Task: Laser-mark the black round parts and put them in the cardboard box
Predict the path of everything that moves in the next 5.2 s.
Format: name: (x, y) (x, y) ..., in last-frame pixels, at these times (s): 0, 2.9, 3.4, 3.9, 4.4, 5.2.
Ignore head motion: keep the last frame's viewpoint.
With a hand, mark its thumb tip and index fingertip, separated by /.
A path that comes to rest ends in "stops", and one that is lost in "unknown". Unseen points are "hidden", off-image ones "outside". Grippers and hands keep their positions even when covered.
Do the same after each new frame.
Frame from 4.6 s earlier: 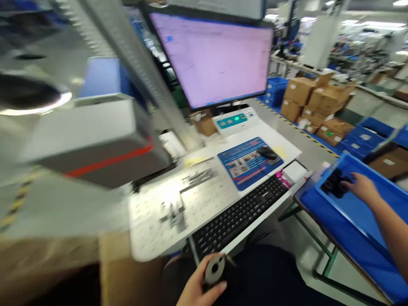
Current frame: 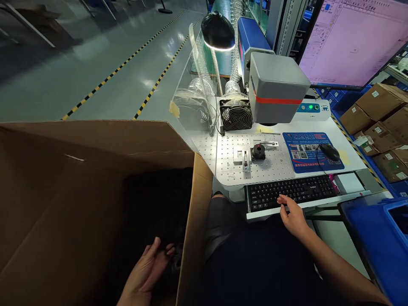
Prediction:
black round part: (258, 152) (399, 211) hidden hidden hidden hidden
black round part: hidden (274, 206) (266, 227) (259, 153) stops
black round part: hidden (270, 230) (245, 255) (178, 258) (171, 255) (175, 254)
left hand: (165, 236)/(153, 249) (269, 205)/(277, 219) (252, 224)/(260, 235) (180, 227)/(196, 224) (173, 227)/(191, 222) (176, 226)/(190, 225)
right hand: (283, 207)/(279, 196) (393, 212)/(395, 202) (271, 240)/(257, 225) (256, 158)/(259, 148) (251, 158)/(258, 144) (261, 161)/(268, 151)

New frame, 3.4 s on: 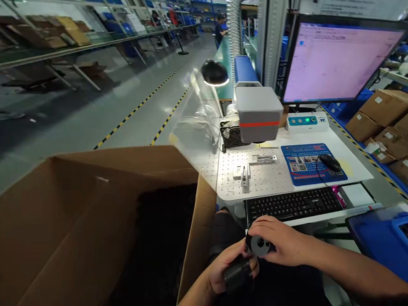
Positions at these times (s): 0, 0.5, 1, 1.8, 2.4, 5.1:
black round part: (259, 244) (258, 167) (255, 166) (255, 168) (256, 166) outside
black round part: (237, 274) (177, 275) (171, 272) (175, 271) (182, 265) hidden
left hand: (245, 240)/(254, 253) (181, 243)/(196, 240) (175, 243)/(192, 238) (177, 242)/(191, 241) (184, 241)/(196, 239) unknown
right hand: (263, 258)/(249, 241) (254, 172)/(258, 162) (250, 172)/(256, 158) (259, 175)/(265, 165) (283, 225)/(276, 214) outside

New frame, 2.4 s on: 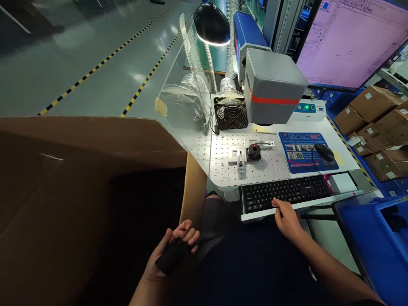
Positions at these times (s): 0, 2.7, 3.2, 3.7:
black round part: (254, 152) (404, 236) hidden hidden
black round part: (173, 255) hidden (249, 233) (260, 235)
right hand: (279, 211)/(272, 201) outside unknown

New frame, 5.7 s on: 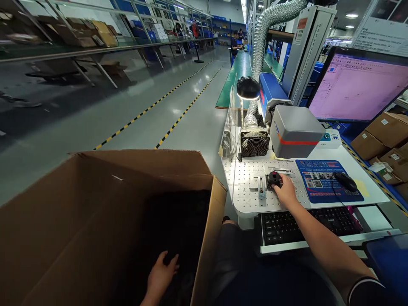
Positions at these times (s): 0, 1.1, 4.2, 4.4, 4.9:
black round part: hidden (186, 241) (286, 266) (288, 276) (272, 237)
black round part: hidden hidden outside outside (266, 290)
left hand: (178, 252)/(171, 250) (196, 246)/(186, 244) (282, 281)/(280, 282) (278, 286)/(279, 289) (251, 293)/(264, 265)
right hand: (275, 185)/(277, 176) (305, 241)/(296, 227) (362, 273)/(353, 245) (313, 290)/(284, 259) (280, 249)/(274, 228)

